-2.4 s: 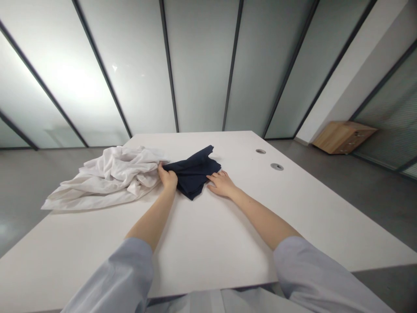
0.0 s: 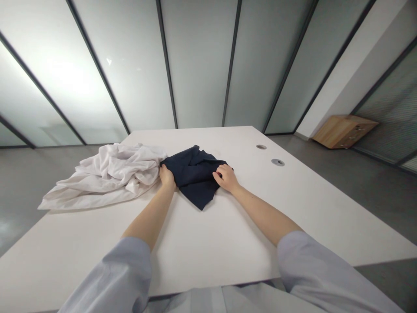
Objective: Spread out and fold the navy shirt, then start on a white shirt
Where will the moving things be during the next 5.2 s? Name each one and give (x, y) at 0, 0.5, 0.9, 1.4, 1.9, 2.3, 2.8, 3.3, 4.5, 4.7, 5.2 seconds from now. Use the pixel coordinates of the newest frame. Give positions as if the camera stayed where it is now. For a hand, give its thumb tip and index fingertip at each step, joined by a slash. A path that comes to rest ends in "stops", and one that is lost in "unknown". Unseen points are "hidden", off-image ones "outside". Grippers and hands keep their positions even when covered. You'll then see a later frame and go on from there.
navy shirt: (197, 174) (204, 174) (201, 175) (207, 172) (212, 175) (212, 175) (212, 173) (208, 177) (203, 176) (188, 139) (152, 154)
right hand: (213, 174)/(213, 176) (217, 174)/(212, 171) (209, 177)/(207, 175) (220, 170)/(223, 167) (232, 169)/(235, 162) (235, 167)/(233, 169) (205, 187)/(204, 190) (219, 168)/(218, 167) (233, 157)/(226, 166) (229, 159)/(225, 168) (225, 161)/(224, 169)

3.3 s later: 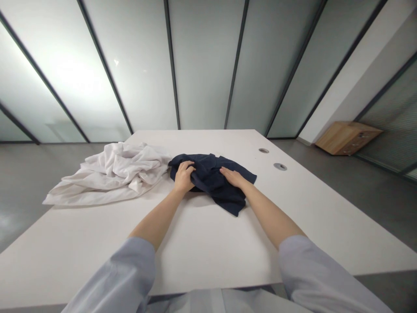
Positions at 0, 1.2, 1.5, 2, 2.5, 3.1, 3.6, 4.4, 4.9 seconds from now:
navy shirt: (211, 178) (207, 178) (195, 141) (159, 155) (123, 170) stops
left hand: (195, 176)/(197, 172) (202, 180)/(204, 176) (184, 138)/(182, 133) unknown
right hand: (222, 170)/(221, 169) (236, 160)/(229, 169) (232, 162)/(228, 170) (228, 164)/(227, 171) (227, 166)/(226, 172) (226, 167)/(225, 173) (226, 171)/(225, 176) (215, 182)/(221, 171) unknown

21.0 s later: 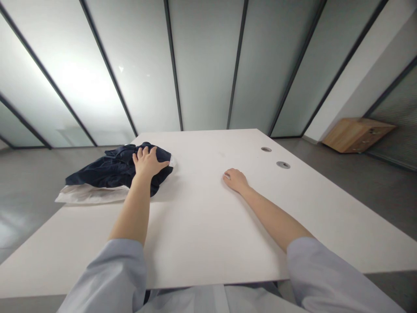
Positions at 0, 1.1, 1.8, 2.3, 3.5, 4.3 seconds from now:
navy shirt: (125, 168) (178, 174) (208, 177) (216, 173) (227, 173) (221, 174)
left hand: (168, 162)/(156, 148) (207, 185)/(213, 186) (211, 183)/(212, 180) (201, 180)/(193, 173) (216, 190)/(218, 185) (197, 174)/(198, 173)
right hand: (224, 177)/(224, 175) (228, 171)/(226, 167) (227, 174)/(230, 169) (236, 173)/(240, 172) (233, 170)/(235, 167) (237, 172)/(237, 164)

